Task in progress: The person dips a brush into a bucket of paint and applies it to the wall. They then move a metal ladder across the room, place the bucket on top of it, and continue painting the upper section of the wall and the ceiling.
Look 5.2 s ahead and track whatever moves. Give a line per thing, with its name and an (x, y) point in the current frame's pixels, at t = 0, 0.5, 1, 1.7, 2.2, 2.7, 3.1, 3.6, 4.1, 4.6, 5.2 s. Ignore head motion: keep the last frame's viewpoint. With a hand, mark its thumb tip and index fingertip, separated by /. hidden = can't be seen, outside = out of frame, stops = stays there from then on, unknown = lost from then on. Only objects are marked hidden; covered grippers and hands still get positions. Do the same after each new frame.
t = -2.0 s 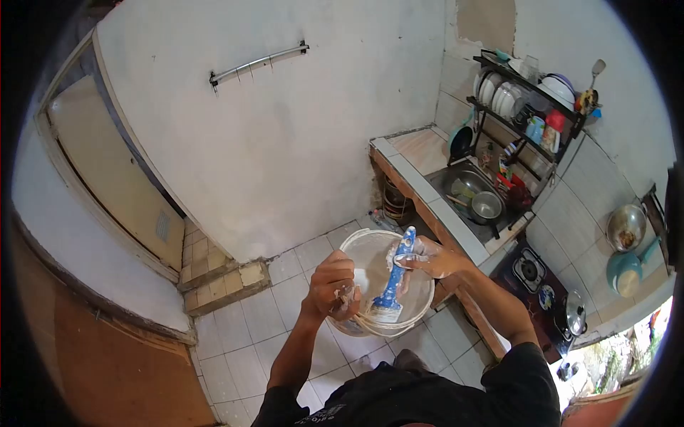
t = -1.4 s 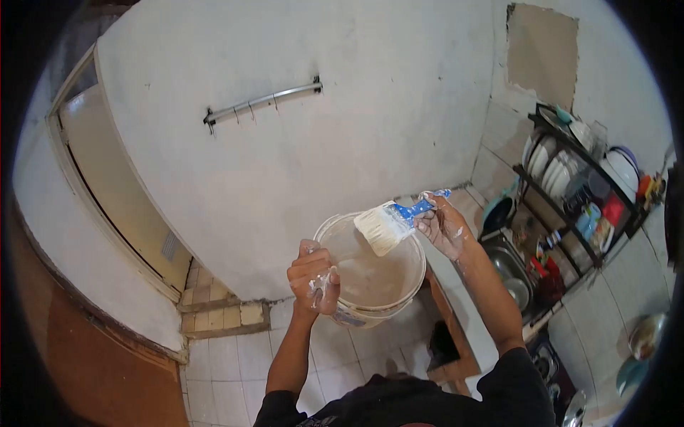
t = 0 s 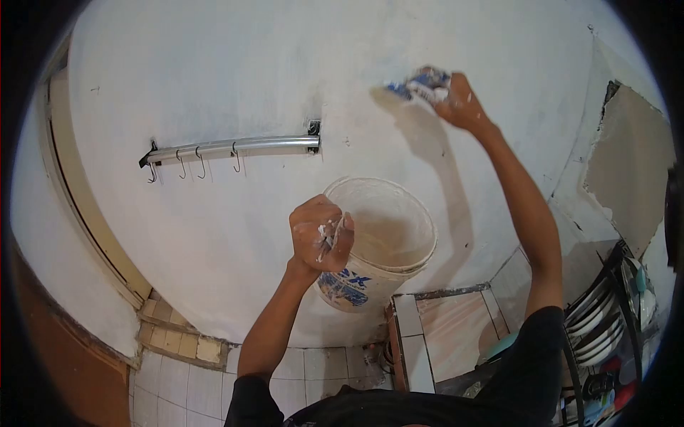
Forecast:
white plastic paint bucket: (374, 243) (387, 218) (380, 229) (326, 239) (308, 257) (277, 285) (276, 298) (257, 308) (268, 307) (252, 299) (279, 313)
blue-handled paintbrush: (408, 89) (413, 17) (397, 91) (390, 117) (431, 15) (359, 110) (325, 85) (317, 126) (332, 67) (263, 249) (274, 287)
left hand: (343, 215)/(335, 233) (358, 194)/(349, 213) (350, 216)/(343, 229) (304, 229)/(300, 240) (287, 237)/(273, 258) (260, 258)/(247, 279) (257, 270)/(244, 286) (239, 281)/(231, 297) (246, 277)/(237, 295) (205, 283)/(200, 299) (247, 293)/(235, 309)
right hand: (419, 98)/(414, 86) (428, 33)/(418, 17) (411, 96)/(404, 81) (406, 148)/(388, 128) (447, 14)/(441, 5) (383, 139)/(359, 116) (345, 71)/(337, 65) (337, 140)/(315, 129) (356, 54)/(341, 46) (276, 242)/(267, 239) (292, 302)/(289, 293)

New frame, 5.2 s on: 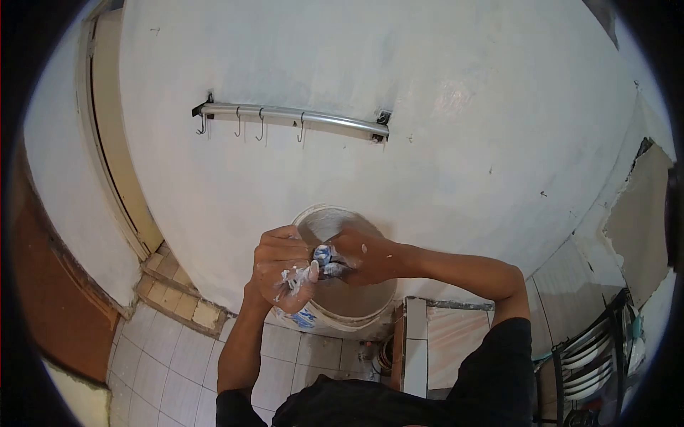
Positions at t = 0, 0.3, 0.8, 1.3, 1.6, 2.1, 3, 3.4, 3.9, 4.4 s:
white plastic paint bucket: (342, 283) (358, 266) (376, 213) (366, 208) (367, 214) (396, 245) outside hidden hidden hidden
blue-handled paintbrush: (324, 259) (348, 238) (439, 64) (427, 3) (409, 47) (437, 60) outside hidden hidden hidden
left hand: (314, 257)/(295, 272) (322, 241)/(302, 256) (338, 180)/(327, 199) (332, 175)/(324, 193) (333, 183)/(325, 199) (360, 210)/(342, 218) (505, 426)/(481, 417) unknown
right hand: (339, 278)/(337, 268) (358, 245)/(353, 234) (460, 47)/(455, 50) outside (423, 65)/(405, 45) (451, 68)/(445, 51) outside unknown

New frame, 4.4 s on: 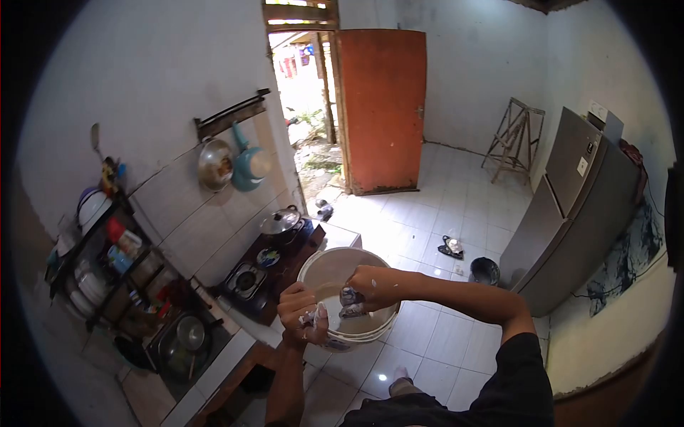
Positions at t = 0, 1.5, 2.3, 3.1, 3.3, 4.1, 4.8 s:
white plastic paint bucket: (347, 299) (472, 144) (471, 130) (463, 119) (461, 122) (457, 115) (452, 109)
blue-handled paintbrush: (351, 304) (480, 150) (479, 131) (469, 119) (467, 121) (458, 118) (451, 112)
left hand: (324, 303)/(312, 318) (462, 133)/(459, 138) (463, 127)/(458, 127) (455, 117)/(453, 117) (453, 117)/(451, 118) (452, 112)/(450, 112) (448, 107)/(447, 106)
right hand: (359, 311)/(357, 302) (489, 147)/(487, 148) (483, 131)/(482, 131) (471, 119)/(473, 119) (469, 118)/(472, 116) (461, 118)/(460, 118) (452, 112)/(452, 113)

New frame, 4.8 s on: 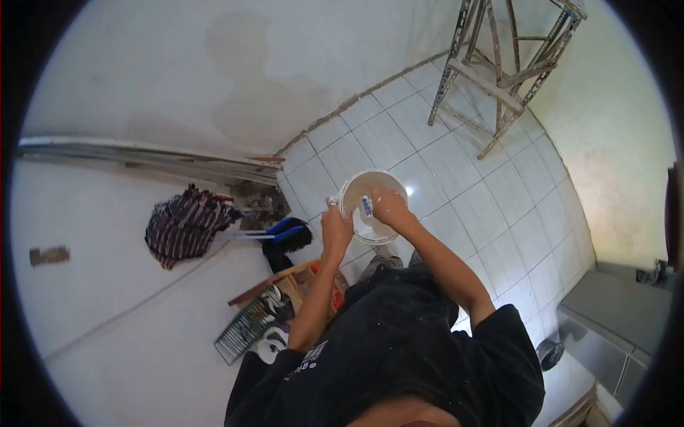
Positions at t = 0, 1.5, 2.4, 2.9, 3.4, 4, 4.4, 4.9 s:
white plastic paint bucket: (373, 206) (291, 139) (295, 139) (296, 134) (299, 134) (297, 134) (297, 136) (295, 143)
blue-handled paintbrush: (368, 207) (311, 104) (303, 94) (322, 103) (325, 102) (324, 85) (333, 110) (295, 90)
left hand: (347, 211)/(337, 206) (277, 140)/(275, 138) (284, 142)/(282, 143) (284, 139)/(285, 140) (287, 139)/(288, 140) (285, 139)/(286, 141) (284, 141)/(286, 142) (281, 147)/(284, 146)
right hand: (374, 206)/(375, 200) (314, 113)/(318, 113) (306, 102)/(308, 101) (321, 107)/(325, 108) (325, 107)/(327, 108) (326, 92)/(328, 94) (333, 115)/(335, 116) (296, 100)/(300, 94)

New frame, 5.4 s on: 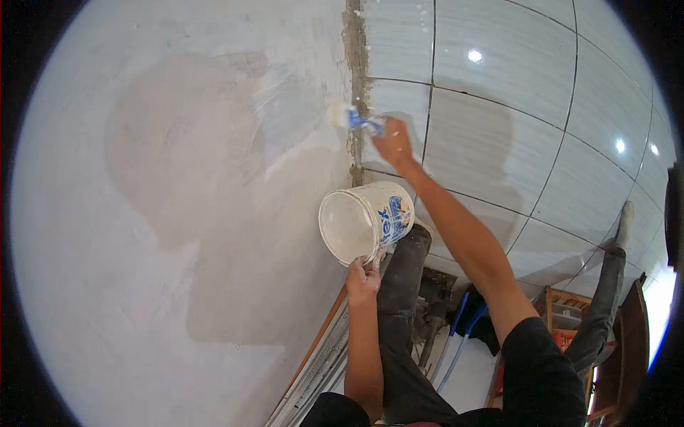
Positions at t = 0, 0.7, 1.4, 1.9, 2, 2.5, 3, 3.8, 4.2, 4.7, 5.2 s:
white plastic paint bucket: (364, 222) (367, 218) (393, 209) (653, 147) hidden (482, 48) (386, 107) (351, 133) (366, 135) (376, 143) (363, 134)
blue-handled paintbrush: (356, 121) (352, 97) (394, 177) hidden hidden (484, 53) (382, 21) (365, 35) (285, 30) (364, 49) (283, 28)
left hand: (361, 255)/(367, 249) (364, 253)/(367, 247) (392, 252)/(375, 254) (651, 245)/(629, 245) unknown
right hand: (371, 134)/(375, 125) (369, 109)/(379, 105) (443, 200)/(449, 176) unknown

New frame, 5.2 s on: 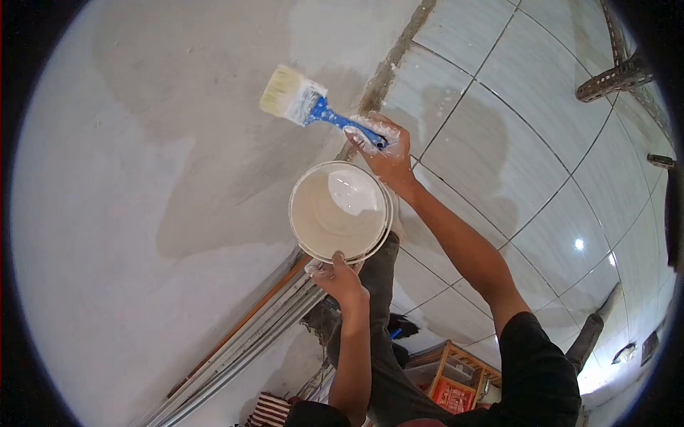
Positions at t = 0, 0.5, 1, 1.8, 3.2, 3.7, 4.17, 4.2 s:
white plastic paint bucket: (341, 212) (344, 212) (357, 210) (482, 181) (492, 148) (459, 144) (426, 126) (426, 125)
blue-handled paintbrush: (317, 109) (394, 101) (326, 74) (559, 176) (501, 130) (493, 113) outside outside
left hand: (340, 253)/(326, 249) (340, 253)/(325, 249) (354, 252)/(335, 247) (472, 222)/(451, 219) (475, 196)/(457, 182) (447, 188)/(419, 185) (415, 167)/(392, 168) (413, 166)/(390, 167)
right hand: (346, 138)/(348, 129) (401, 110)/(414, 111) (360, 97)/(366, 91) (584, 204)/(592, 191) (512, 156)/(516, 146) (528, 135)/(531, 131) outside outside

